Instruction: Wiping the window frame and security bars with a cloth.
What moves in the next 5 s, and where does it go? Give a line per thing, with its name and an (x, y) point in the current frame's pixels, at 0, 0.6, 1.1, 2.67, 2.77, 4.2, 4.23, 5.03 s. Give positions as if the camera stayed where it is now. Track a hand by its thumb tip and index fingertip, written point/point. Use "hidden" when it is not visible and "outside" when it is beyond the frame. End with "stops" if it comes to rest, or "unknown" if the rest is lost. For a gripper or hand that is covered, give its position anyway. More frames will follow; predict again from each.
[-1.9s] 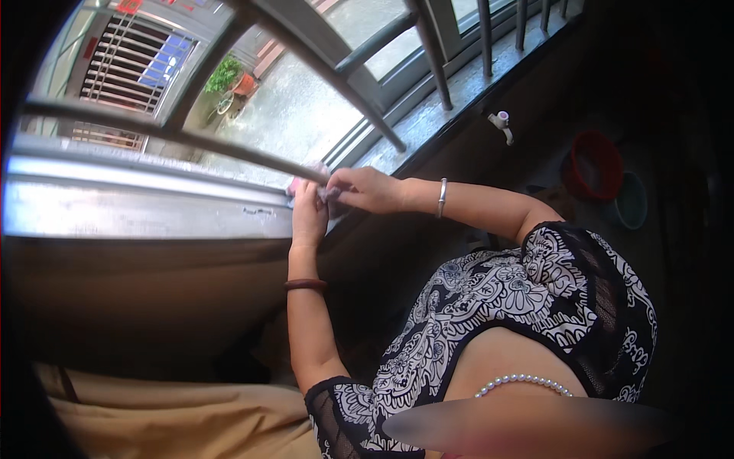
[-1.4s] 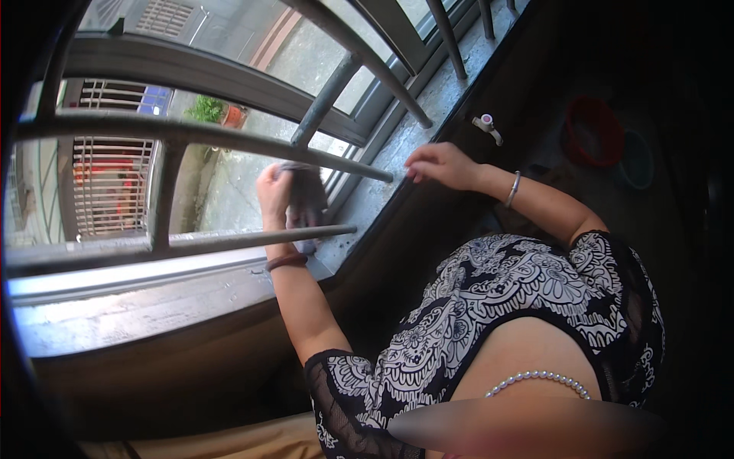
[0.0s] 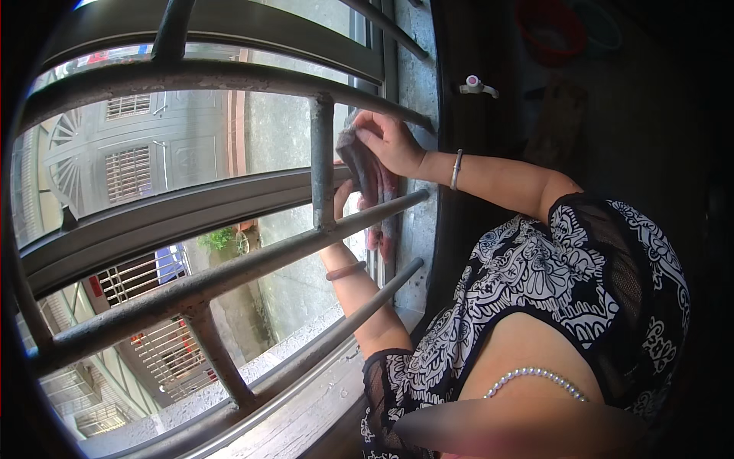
grey and pink cloth: (369, 181) (374, 195) (369, 190) (351, 142) (285, 157) (145, 192) (150, 190) (128, 225)
sliding window sash with grey metal frame: (195, 161) (211, 183) (218, 164) (123, 195) stops
left hand: (351, 184)/(336, 166) (351, 194)/(336, 177) (341, 189)/(329, 174) (322, 196)/(333, 169) unknown
right hand: (359, 132)/(355, 126) (379, 172)/(360, 168) (363, 173)/(356, 171) (324, 186)/(308, 176) (257, 225)/(239, 217) (109, 283)/(82, 283) (117, 280)/(90, 280) (107, 353)/(74, 349)

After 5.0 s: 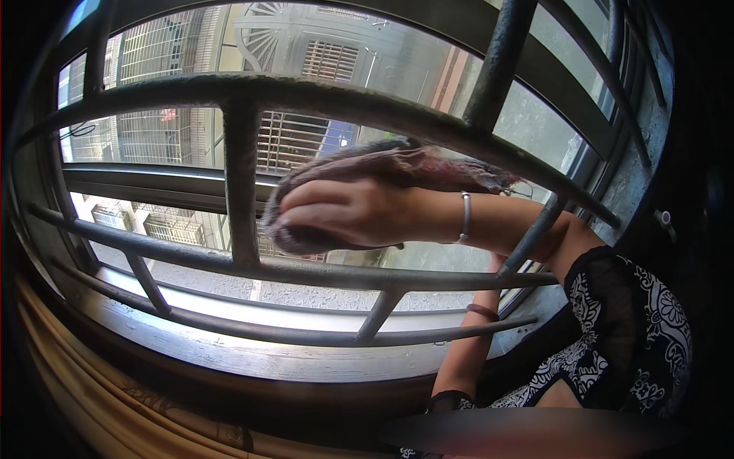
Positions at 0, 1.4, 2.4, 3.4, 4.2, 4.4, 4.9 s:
grey and pink cloth: (384, 168) (541, 205) (540, 214) (546, 218) (548, 210) (545, 217) (544, 198)
sliding window sash with grey metal frame: (304, 143) (304, 143) (441, 166) (414, 213) (438, 118) (453, 96) (493, 40)
right hand: (307, 232)/(281, 218) (495, 233)/(491, 231) (536, 216)/(538, 206) (544, 203)/(541, 195) (550, 228)/(548, 208) (548, 232)/(543, 215) (527, 242)/(521, 232)

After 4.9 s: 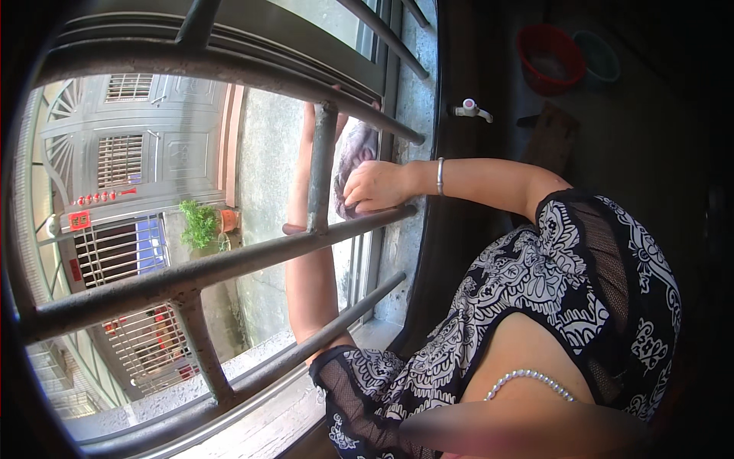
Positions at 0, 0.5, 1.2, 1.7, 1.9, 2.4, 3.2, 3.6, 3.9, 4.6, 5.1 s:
grey and pink cloth: (356, 161) (363, 180) (365, 185) (370, 185) (358, 201) (329, 230) (363, 225) (334, 222) (366, 215) (373, 201) (379, 209)
sliding window sash with grey metal frame: (247, 29) (263, 7) (286, 5) (272, 26) (287, 35) (245, 67) (195, 157) (189, 154) (191, 161) (220, 127) (220, 127)
left hand: (339, 110)/(315, 81) (351, 172)/(347, 164) (342, 155)/(344, 158) (357, 180)/(354, 182) (348, 193)/(349, 198) (285, 228)/(287, 214) (374, 207)/(368, 214) (331, 218)/(339, 217) (368, 219)/(370, 214) (338, 192)/(347, 188) (319, 162)/(326, 148)
right hand: (360, 212)/(349, 206) (384, 211)/(383, 209) (256, 33)/(230, 9) (236, 64)/(231, 1) (255, 14)/outside (258, 57)/(239, 23) (287, 206)/(258, 234) (283, 208)/(257, 224) (319, 111)/(304, 95) (381, 174)/(377, 168) (383, 157)/(388, 153)

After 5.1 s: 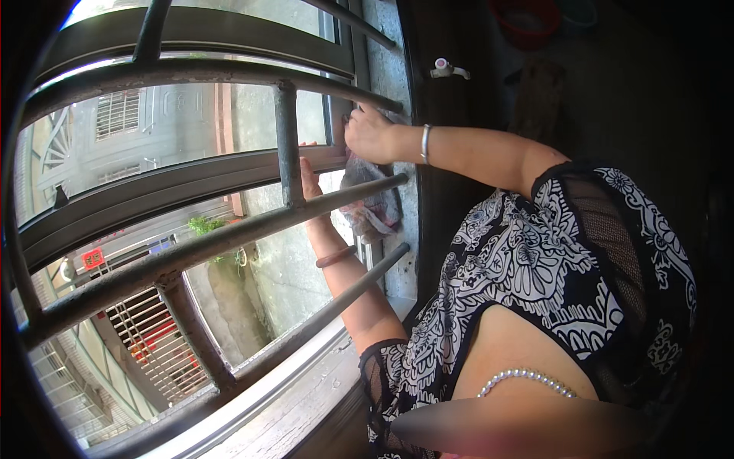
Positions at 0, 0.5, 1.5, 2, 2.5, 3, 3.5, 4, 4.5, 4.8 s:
left hand: (297, 158)/(302, 145) (294, 160)/(301, 144) (295, 157)/(301, 141) (294, 169)/(299, 145) (291, 168)/(298, 147) (292, 168)/(299, 145) (292, 167)/(298, 145) (291, 167)/(298, 145) (292, 170)/(300, 146) (282, 180)/(301, 142)
right hand: (362, 143)/(367, 139) (332, 139)/(330, 142) (350, 125)/(349, 127) (349, 152)/(343, 150) (350, 167)/(347, 159) (346, 160)/(347, 153) (346, 159)/(348, 151) (340, 162)/(341, 153) (349, 159)/(349, 154) (345, 157)/(347, 153)

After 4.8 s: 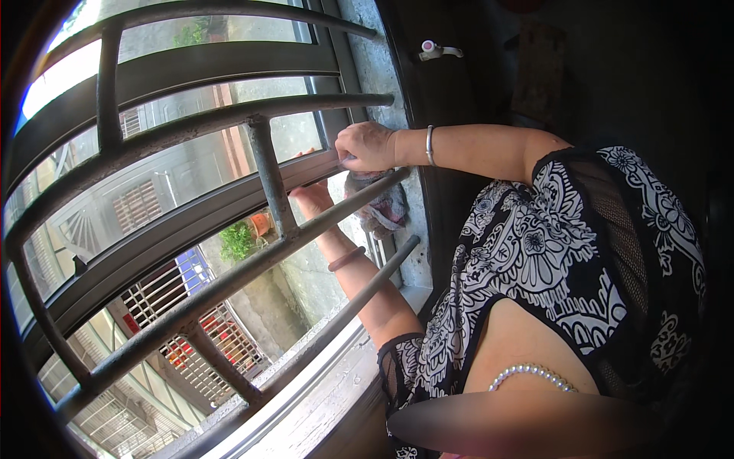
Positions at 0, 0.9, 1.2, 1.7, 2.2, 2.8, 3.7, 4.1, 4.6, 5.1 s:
left hand: (286, 198)/(299, 155) (278, 204)/(299, 156) (282, 200)/(300, 170) (277, 208)/(295, 167) (282, 207)/(299, 165) (288, 208)/(305, 169) (295, 206)/(301, 166) (292, 203)/(303, 164) (294, 198)/(302, 162) (297, 192)/(302, 157)
right hand: (346, 163)/(347, 157) (331, 172)/(331, 164) (282, 197)/(284, 191) (289, 190)/(288, 189) (326, 177)/(327, 172) (299, 196)/(304, 193) (360, 174)/(352, 172) (365, 171)/(362, 164) (359, 172)/(363, 162) (374, 175)/(367, 170)

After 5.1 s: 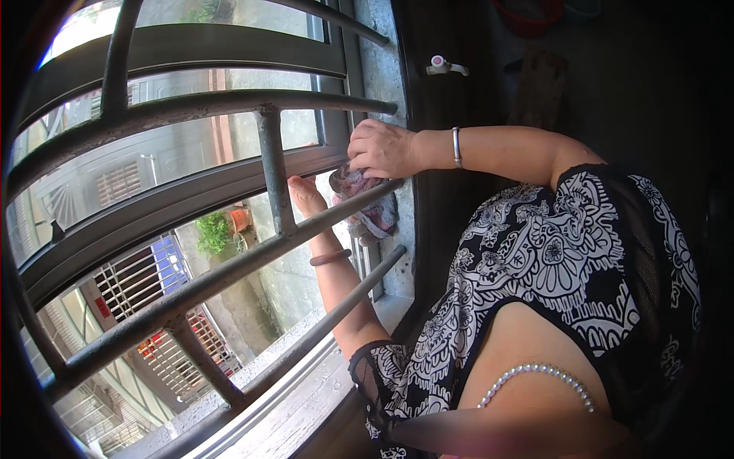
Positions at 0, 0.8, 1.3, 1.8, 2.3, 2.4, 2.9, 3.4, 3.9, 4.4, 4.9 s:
grey and pink cloth: (365, 202) (364, 206) (370, 220) (377, 216) (375, 213) (364, 214) (368, 201) (360, 203) (311, 132) (351, 154) (366, 136)
sliding window sash with grey metal frame: (178, 155) (169, 96) (144, 64) (109, 51) (157, 39) (138, 38) stops
left hand: (288, 183)/(295, 150) (284, 109)/(306, 112) (299, 95)/(292, 72) (273, 54)/(278, 61) (269, 44)/(274, 41) (269, 48)/(273, 39) (332, 159)/(339, 144) (281, 151)/(289, 151) (256, 106)/(257, 105) (336, 81)/(339, 86) (352, 67)/(339, 64)
right hand: (365, 175)/(359, 169) (373, 176)/(364, 178) (378, 188)/(370, 188) (384, 181)/(375, 181) (378, 179)/(371, 175) (374, 177)/(367, 172) (323, 135)/(317, 133) (332, 168)/(318, 149) (443, 125)/(433, 125) (432, 100)/(425, 97) (399, 74)/(397, 73)

